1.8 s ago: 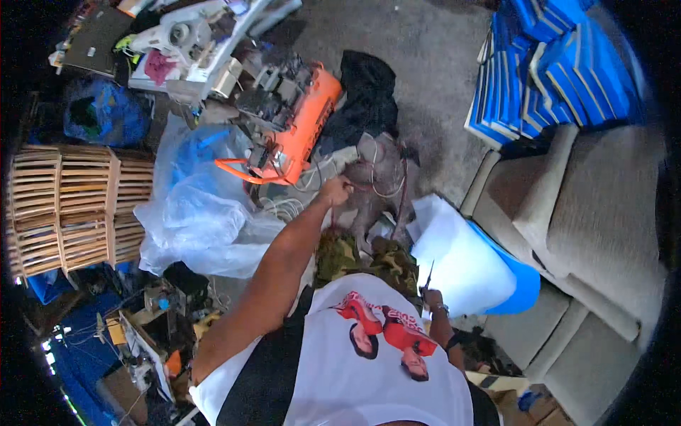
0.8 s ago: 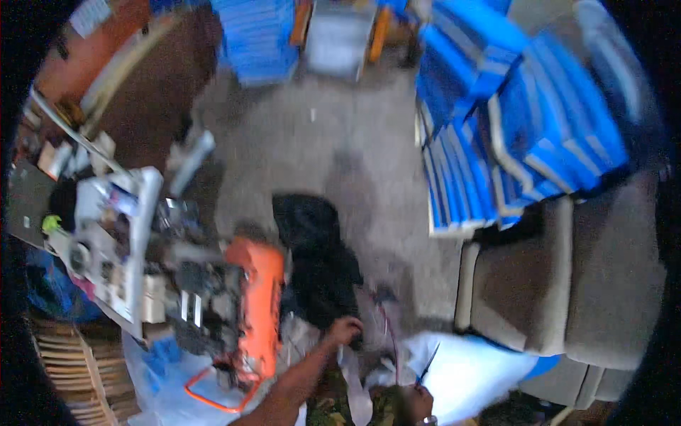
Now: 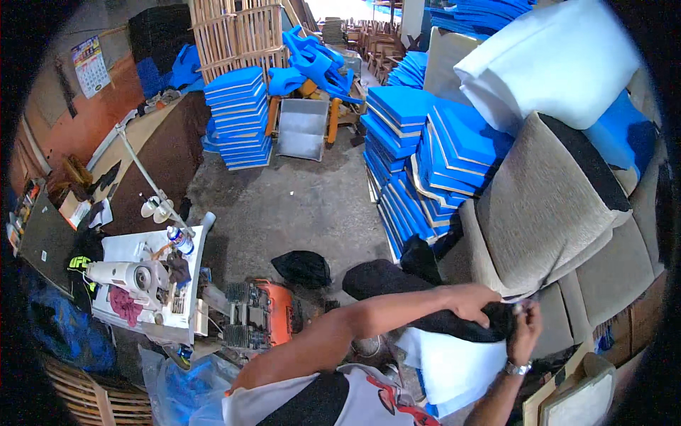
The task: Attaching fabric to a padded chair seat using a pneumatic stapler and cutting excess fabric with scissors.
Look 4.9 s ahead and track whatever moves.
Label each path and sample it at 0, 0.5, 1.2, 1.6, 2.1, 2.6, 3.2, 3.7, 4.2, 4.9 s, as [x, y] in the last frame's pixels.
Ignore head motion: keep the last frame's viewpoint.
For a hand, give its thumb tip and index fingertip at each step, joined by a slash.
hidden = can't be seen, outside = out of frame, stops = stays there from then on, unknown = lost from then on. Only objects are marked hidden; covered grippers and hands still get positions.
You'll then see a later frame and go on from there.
black fabric sheet: [426, 298] [518, 392] outside outside hidden hidden [581, 411] [569, 400] hidden [558, 399]
large scissors: [535, 290] hidden hidden hidden hidden hidden hidden hidden hidden outside
padded chair seat: hidden hidden [588, 408] [588, 408] [588, 408] [588, 408] [588, 408] [588, 408] [588, 408] [597, 398]
left hand: [482, 326]/[489, 310] [512, 301]/[519, 296] [614, 293]/[616, 284] [602, 332]/[601, 325] outside [589, 367]/[587, 361] [600, 328]/[596, 322] [597, 299]/[593, 295] [611, 368]/[616, 356] [609, 374]/[613, 366]

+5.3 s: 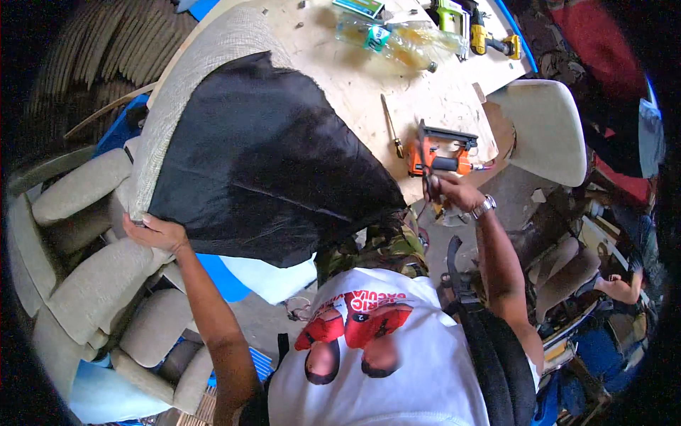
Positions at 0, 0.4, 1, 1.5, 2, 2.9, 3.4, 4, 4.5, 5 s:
black fabric sheet: [266, 165] [261, 168] [234, 213] [231, 252] [240, 235] [228, 202] [229, 208] [239, 234] [262, 203] [292, 180]
large scissors: [426, 170] [400, 99] [422, 95] stops
padded chair seat: [218, 96] [213, 100] [233, 88] stops
left hand: [143, 216]/[126, 213] [145, 217]/[127, 214] [152, 220]/[122, 224] [159, 238]/[152, 234] [146, 235]/[146, 230] [138, 229]/[132, 225] [135, 227]/[134, 217] [145, 242]/[141, 234] [139, 241]/[132, 237] [221, 119]/[189, 107]
right hand: [430, 177]/[422, 184] [405, 121]/[410, 120] [251, 50]/[255, 30] [287, 107]/[295, 96] [293, 42]/[305, 25] [308, 9]/outside [311, 31]/[295, 23] [318, 74]/[323, 54] [275, 62]/[288, 48] [315, 58]/[313, 51]

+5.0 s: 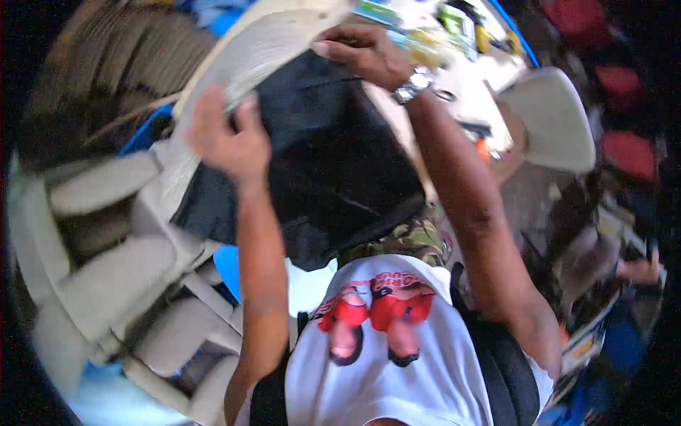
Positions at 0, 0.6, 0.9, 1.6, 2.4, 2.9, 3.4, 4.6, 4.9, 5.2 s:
black fabric sheet: [314, 160] [314, 147] [300, 171] [293, 166] [278, 174] [256, 208] [230, 255] [245, 213] [241, 216] [236, 216]
orange pneumatic stapler: [479, 141] [455, 137] [464, 146] [367, 104] [311, 90] [422, 184] [337, 273] [236, 168] [232, 160] [232, 177]
left hand: [245, 102]/[215, 90] [247, 92]/[228, 79] [247, 81]/[226, 72] [261, 71]/[232, 65] [246, 76]/[217, 72] [172, 226]/[161, 220] [168, 239]/[162, 243] [154, 231]/[160, 227] stops
right hand: [328, 48]/[325, 45] [459, 155]/[454, 127] [459, 157]/[462, 148] [370, 147]/[373, 121] [344, 130]/[335, 105] [420, 211]/[422, 193] [343, 290]/[344, 268] [274, 171]/[298, 150] [267, 165]/[293, 147] [269, 182]/[276, 163]

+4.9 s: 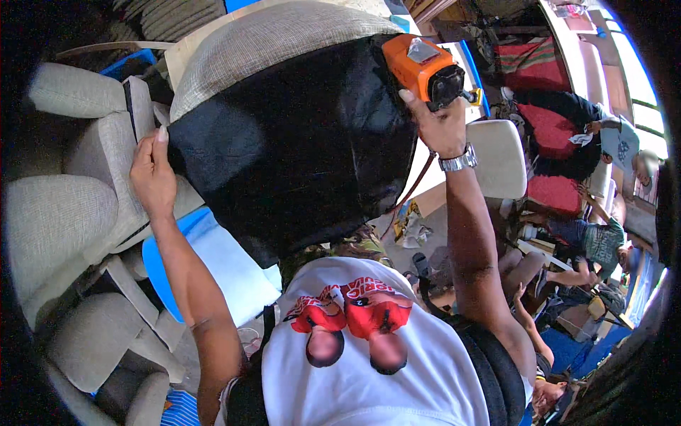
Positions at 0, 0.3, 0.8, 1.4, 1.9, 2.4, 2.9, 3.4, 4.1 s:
black fabric sheet: [298, 149] [299, 146] [297, 151] [293, 152] [289, 155] [286, 156] [276, 158] [266, 158] [340, 176]
orange pneumatic stapler: [424, 70] [422, 80] [396, 78] [359, 84] [334, 87] [300, 94] [265, 107] [231, 124] [403, 260]
padded chair seat: [282, 64] [282, 64] [282, 64] [282, 64] [282, 64] [282, 64] [282, 64] [282, 64] [322, 50]
left hand: [159, 133]/[160, 133] [158, 134]/[159, 133] [154, 134]/[156, 136] [150, 135]/[153, 133] [148, 134]/[147, 130] [143, 129]/[144, 128] [137, 130]/[140, 126] [131, 134]/[134, 135] [254, 144]/[211, 102]
right hand: [401, 96]/[413, 96] [397, 109]/[407, 98] [373, 112]/[383, 102] [331, 126]/[342, 111] [301, 132]/[313, 120] [263, 144]/[273, 125] [228, 160]/[234, 143] [196, 176]/[196, 153] [401, 287]/[406, 267]

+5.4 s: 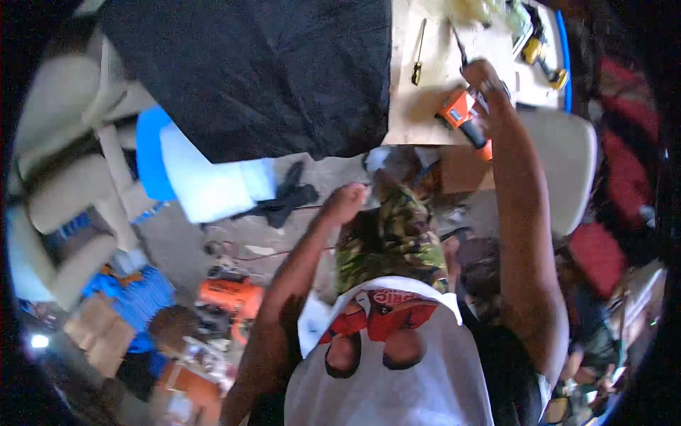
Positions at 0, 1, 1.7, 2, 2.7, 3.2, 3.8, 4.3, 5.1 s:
black fabric sheet: [266, 69] [317, 86] [318, 54] [300, 52] [271, 60] [258, 59] [246, 71] [232, 84] [192, 120]
large scissors: [462, 55] [407, 139] [368, 113] [354, 114] [348, 108] [315, 109] [271, 103] [245, 109] [239, 199]
left hand: [365, 191]/[364, 194] [358, 141]/[363, 141] [371, 137]/[371, 139] [367, 144]/[368, 148] [348, 165]/[351, 173] [353, 180]/[355, 188] [340, 204]/[340, 212] [330, 223]/[334, 223] [227, 249]/[222, 246]
right hand: [460, 76]/[466, 76] [408, 165]/[413, 133] [384, 149]/[392, 120] [360, 151]/[367, 123] [345, 169]/[365, 144] [312, 165]/[327, 142] [276, 161]/[283, 150] [246, 172]/[250, 163] [237, 184]/[231, 169]

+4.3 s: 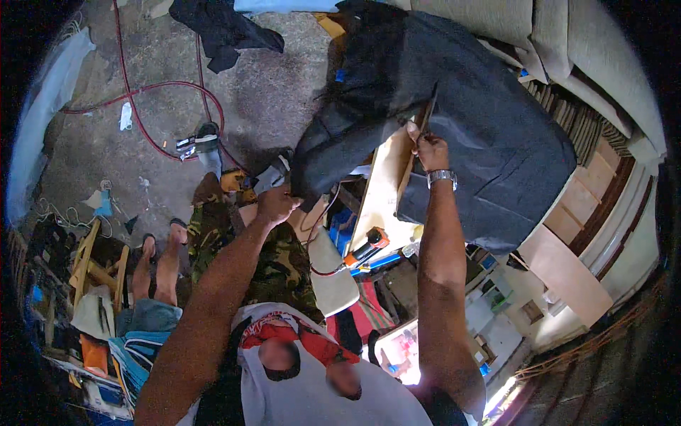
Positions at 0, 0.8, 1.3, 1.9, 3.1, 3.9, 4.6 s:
black fabric sheet: [452, 122] [487, 134] [492, 148] [473, 139] [503, 133] [525, 186] [528, 179]
large scissors: [428, 117] [386, 110] [415, 88] [420, 72] [485, 76] [539, 121] [566, 133]
left hand: [300, 201]/[292, 201] [331, 44]/[326, 20] [439, 45]/[444, 44] [420, 42]/[425, 44] [421, 20]/[426, 18] [450, 22]/[457, 17] [444, 2]/outside
right hand: [413, 135]/[416, 141] [406, 113]/[421, 113] [406, 82]/[398, 105] [414, 46]/[399, 77] [481, 51]/[460, 63] [552, 111]/[524, 121] [573, 113]/[548, 125]

